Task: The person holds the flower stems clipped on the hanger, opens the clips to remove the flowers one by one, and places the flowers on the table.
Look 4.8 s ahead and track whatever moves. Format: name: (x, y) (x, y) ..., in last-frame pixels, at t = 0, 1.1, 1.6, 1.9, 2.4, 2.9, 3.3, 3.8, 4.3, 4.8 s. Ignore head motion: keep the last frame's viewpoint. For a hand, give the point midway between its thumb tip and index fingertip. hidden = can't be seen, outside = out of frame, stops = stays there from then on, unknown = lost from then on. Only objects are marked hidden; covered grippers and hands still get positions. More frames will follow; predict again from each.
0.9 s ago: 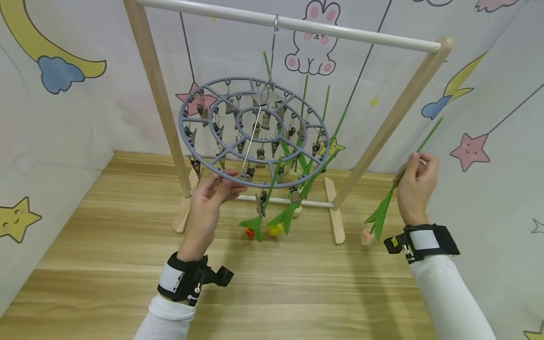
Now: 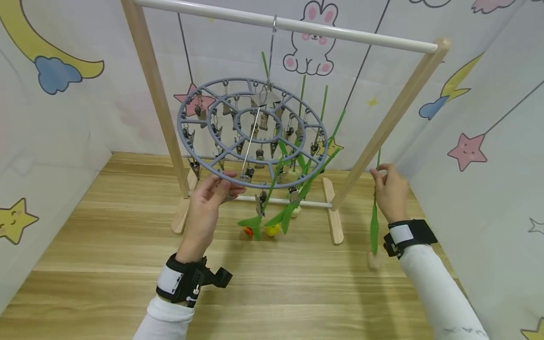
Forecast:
pale pink tulip: (375, 208) (356, 231) (356, 239) (356, 239) stops
left hand: (229, 177) (226, 177) (227, 178) (227, 178) (226, 178) (220, 175) (213, 180) (227, 189) (237, 198) (250, 206)
right hand: (369, 168) (343, 197) (338, 207) (338, 209) (341, 211) (346, 209) (349, 207) (340, 205) (321, 199) (295, 194)

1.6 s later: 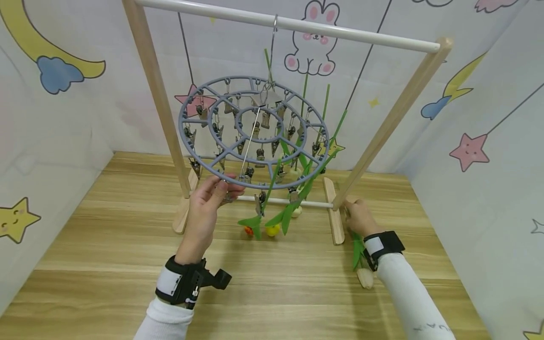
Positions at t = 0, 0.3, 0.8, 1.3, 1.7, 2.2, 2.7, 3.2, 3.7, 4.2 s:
red-orange tulip: (264, 208) (264, 208) (264, 208) (264, 208) (264, 208) (264, 208) (264, 208) (264, 208) (295, 201) (281, 208)
left hand: (228, 178) (228, 178) (227, 178) (221, 175) (214, 180) (228, 189) (238, 198) (251, 206) (261, 208) (265, 209)
right hand: (339, 207) (339, 209) (342, 211) (347, 209) (350, 207) (341, 205) (322, 199) (296, 194) (283, 201) (274, 203)

